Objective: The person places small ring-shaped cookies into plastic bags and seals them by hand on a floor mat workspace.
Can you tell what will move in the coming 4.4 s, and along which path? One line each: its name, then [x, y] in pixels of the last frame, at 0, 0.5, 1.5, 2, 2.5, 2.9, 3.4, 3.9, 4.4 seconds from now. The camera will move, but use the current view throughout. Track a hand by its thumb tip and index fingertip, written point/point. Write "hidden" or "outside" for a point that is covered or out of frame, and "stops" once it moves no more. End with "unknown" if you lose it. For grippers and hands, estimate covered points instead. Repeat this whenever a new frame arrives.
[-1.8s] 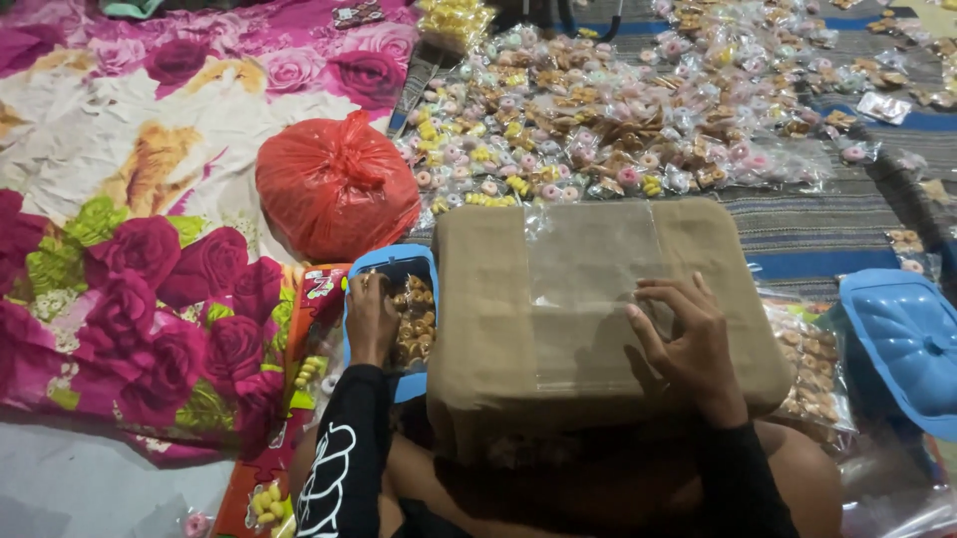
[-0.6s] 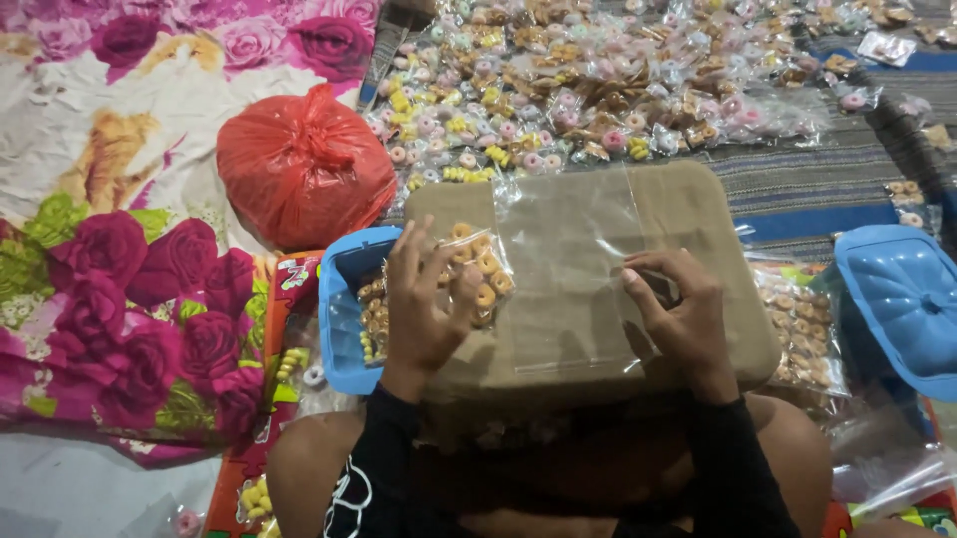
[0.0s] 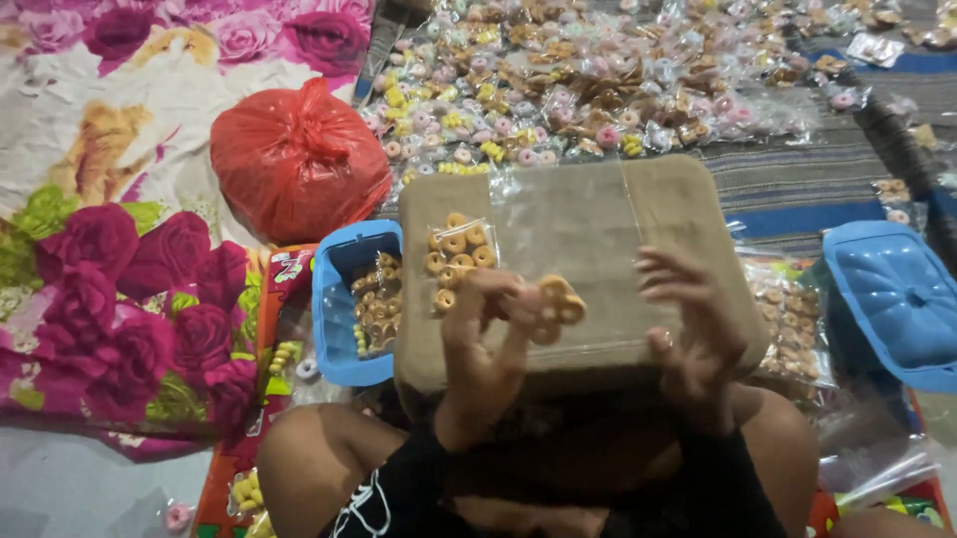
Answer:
large clear plastic bag: [568, 262] [568, 262] [562, 274] [566, 288] [569, 279] [574, 280] [577, 280] [589, 287] [609, 306]
small packet of ring cookies: [553, 306] [661, 275] [600, 365] [616, 347] [604, 328] [595, 316] [589, 260] [573, 231] [580, 244]
left hand: [537, 293]/[528, 295] [579, 341]/[577, 292] [559, 321]/[559, 316] [568, 355]/[576, 331] [591, 361]/[594, 336] [586, 349]/[582, 337] [598, 346]/[591, 340] [612, 368]/[615, 365] [574, 322]/[565, 322]
right hand: [640, 327]/[634, 299] [658, 295]/[655, 276] [621, 416]/[609, 362] [627, 409]/[638, 337] [612, 356]/[623, 345] [584, 393]/[583, 339] [586, 352]/[587, 306] [579, 299]/[564, 250] [578, 309]/[563, 271]

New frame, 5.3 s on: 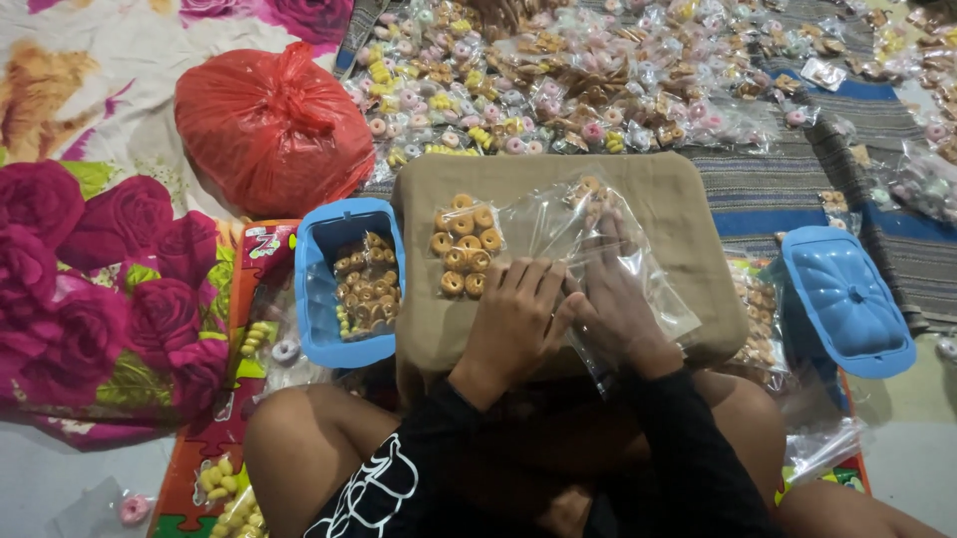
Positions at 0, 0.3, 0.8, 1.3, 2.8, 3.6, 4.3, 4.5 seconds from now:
large clear plastic bag: [595, 272] [594, 273] [592, 274] [594, 272] [598, 278] [610, 293] [602, 293] [600, 292]
small packet of ring cookies: [588, 196] [599, 200] [594, 197] [590, 194] [589, 193] [623, 215] stops
left hand: [584, 300]/[564, 264] [586, 303]/[566, 260] [585, 304]/[566, 260] [586, 303]/[563, 260] [596, 230]/[581, 203] [598, 240]/[596, 217] [552, 209]/[554, 180] [557, 207]/[558, 172]
right hand: [564, 302]/[581, 224] [560, 296]/[579, 223] [556, 286]/[589, 218] [553, 297]/[593, 226] [564, 306]/[580, 250] [603, 384]/[579, 332] [593, 362]/[613, 299] [600, 391]/[626, 322]

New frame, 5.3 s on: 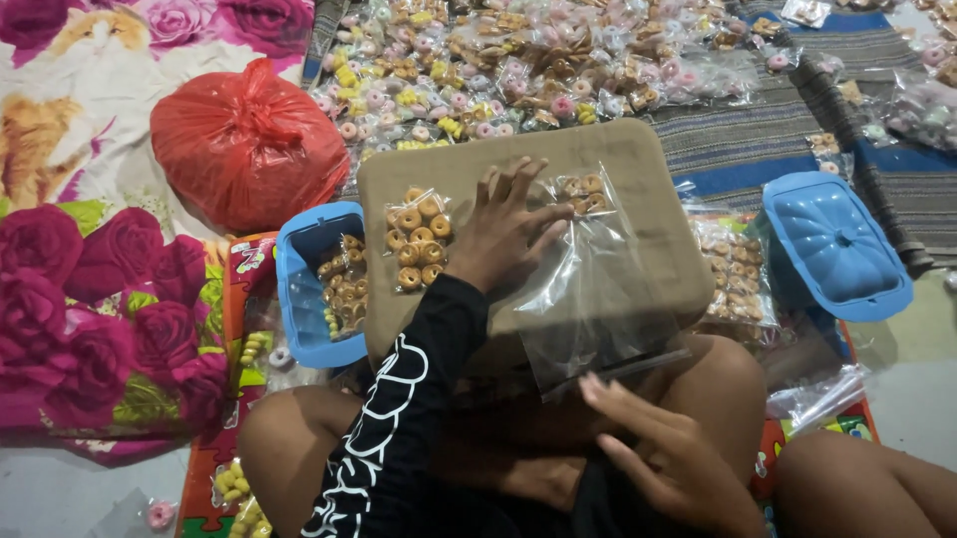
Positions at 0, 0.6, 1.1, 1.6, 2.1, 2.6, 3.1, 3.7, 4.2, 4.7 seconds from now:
large clear plastic bag: [588, 276] [566, 277] stops
small packet of ring cookies: [419, 266] [419, 266] [419, 266] [419, 266] [419, 266] [426, 284] [429, 282] [530, 319] [637, 380] [654, 363]
left hand: [563, 226]/[565, 207] [592, 374]/[578, 312] [561, 363]/[562, 297] [562, 368]/[548, 294] [471, 278]/[425, 230] [463, 276]/[403, 241] [445, 280]/[407, 260] [515, 335]/[516, 288] [612, 380]/[615, 339] [578, 348]/[568, 320]
right hand: [612, 446]/[595, 388] [813, 372]/outside [701, 360]/[721, 345] [699, 355]/[720, 341] [700, 360]/[720, 345] [701, 360]/[725, 345] [703, 356]/[722, 344] [708, 365]/[722, 342] [685, 440]/[650, 397] [714, 413]/[673, 382]

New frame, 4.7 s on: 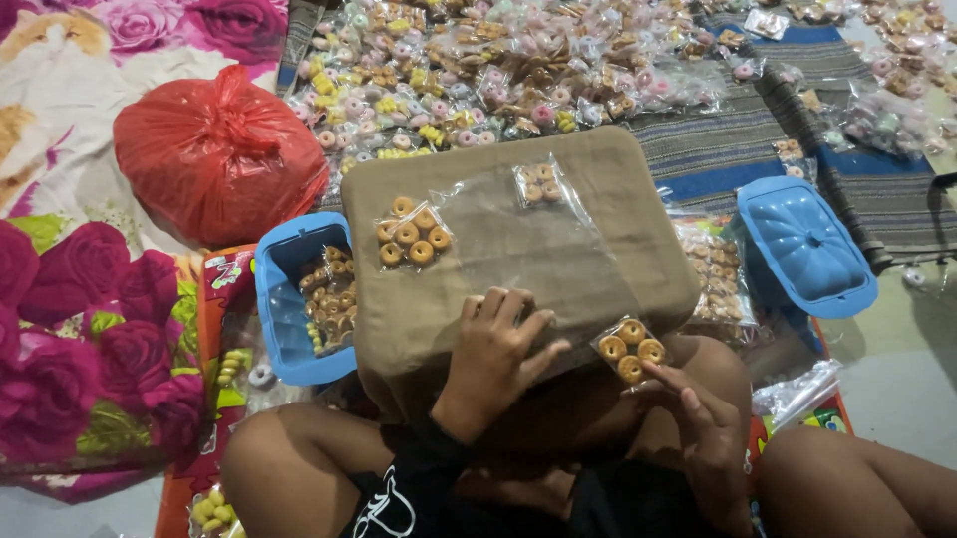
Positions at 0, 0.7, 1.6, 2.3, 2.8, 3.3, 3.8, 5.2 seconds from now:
small packet of ring cookies: [630, 351] [601, 369] [647, 380] [577, 305] [570, 291] [552, 227] [551, 214] [566, 226]
small packet of ring cookies: [420, 241] [420, 241] [420, 241] [420, 241] [420, 241] [420, 241] [420, 241] [466, 299]
left hand: [557, 340]/[547, 313] [550, 329]/[547, 318] [548, 343]/[547, 327] [556, 336]/[557, 319] [553, 334]/[557, 314] [560, 330]/[565, 318] [534, 299]/[515, 274] [473, 319]/[458, 279]
right hand: [687, 396]/[647, 369] [659, 404]/[621, 384] [707, 416]/[674, 392] [595, 382]/[593, 317] [571, 366]/[569, 321] [548, 318]/[562, 289] [541, 291]/[558, 236] [538, 442]/[519, 404]

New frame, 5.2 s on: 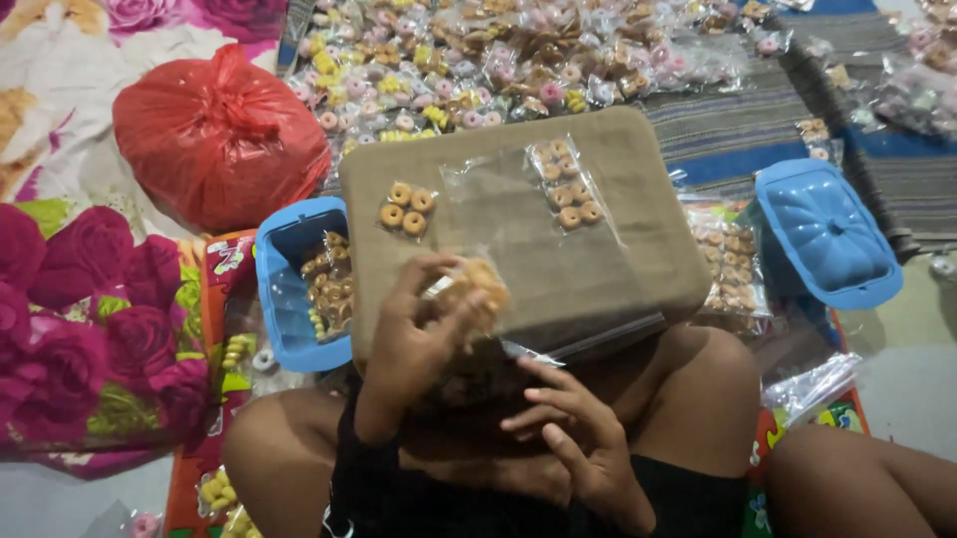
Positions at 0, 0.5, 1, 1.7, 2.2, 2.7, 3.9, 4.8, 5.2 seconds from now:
large clear plastic bag: [546, 251] [546, 251] [546, 251] [560, 245] [557, 245] [559, 255] [552, 257] [565, 244] [553, 255]
small packet of ring cookies: [476, 287] [567, 328] [651, 337] [610, 350] [587, 284] [552, 271] [522, 221] [542, 187] [527, 185]
small packet of ring cookies: [458, 296] [521, 335] [447, 275] [428, 274] stops
left hand: [483, 307]/[467, 266] [553, 349]/[539, 323] [511, 280]/[482, 241] [582, 328]/[593, 295] [585, 329]/[594, 296] [592, 333]/[598, 313] [624, 442]/[609, 411] [550, 317]/[559, 281] [546, 314]/[554, 272]
right hand: [546, 433]/[527, 394] [586, 397]/[567, 354] [697, 388]/[664, 356] [655, 378]/[617, 355] [611, 359]/[607, 317] [558, 345]/[565, 295] [539, 307]/[527, 250] [588, 313]/[589, 298] [517, 259]/[533, 212]

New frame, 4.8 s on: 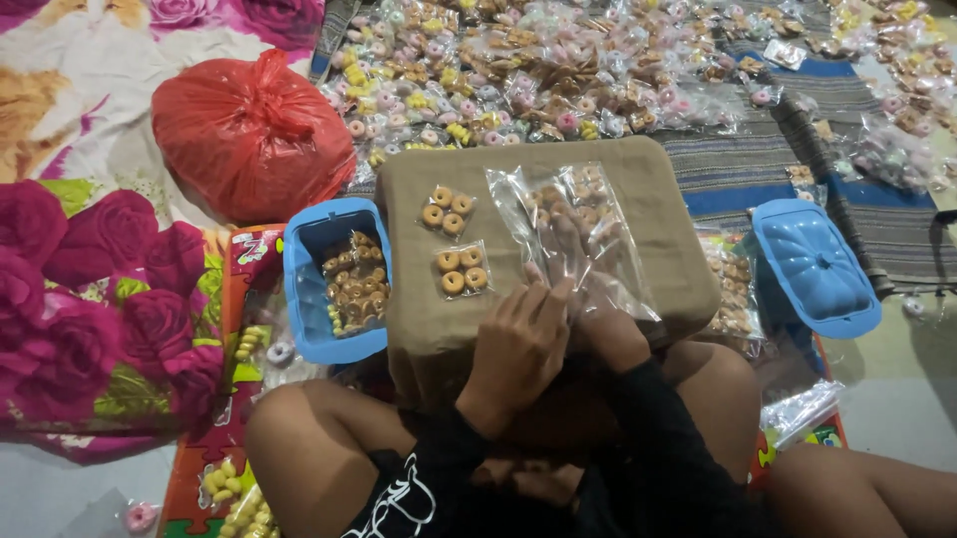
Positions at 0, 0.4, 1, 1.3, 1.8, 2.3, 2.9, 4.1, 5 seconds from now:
small packet of ring cookies: [547, 202] [543, 192] [535, 183] [540, 180] [550, 173] [561, 167] stops
small packet of ring cookies: [462, 271] [462, 271] [462, 271] [462, 271] [462, 271] [462, 271] [460, 270] [478, 234] [644, 261]
left hand: [562, 313]/[572, 279] [559, 309]/[569, 270] [523, 263]/[517, 241] [555, 208]/[556, 166] [552, 225]/[551, 183] [546, 200]/[540, 189] [458, 288]/[454, 246] [470, 250]/[457, 219] [572, 343]/[563, 296]
right hand: [586, 325]/[586, 311] [525, 265]/[542, 221] [509, 281]/[526, 220] [515, 290]/[527, 220] [536, 285]/[545, 234] [747, 265]/[710, 223] [665, 228]/[658, 226] [668, 234]/[665, 231] [693, 292]/[655, 279]

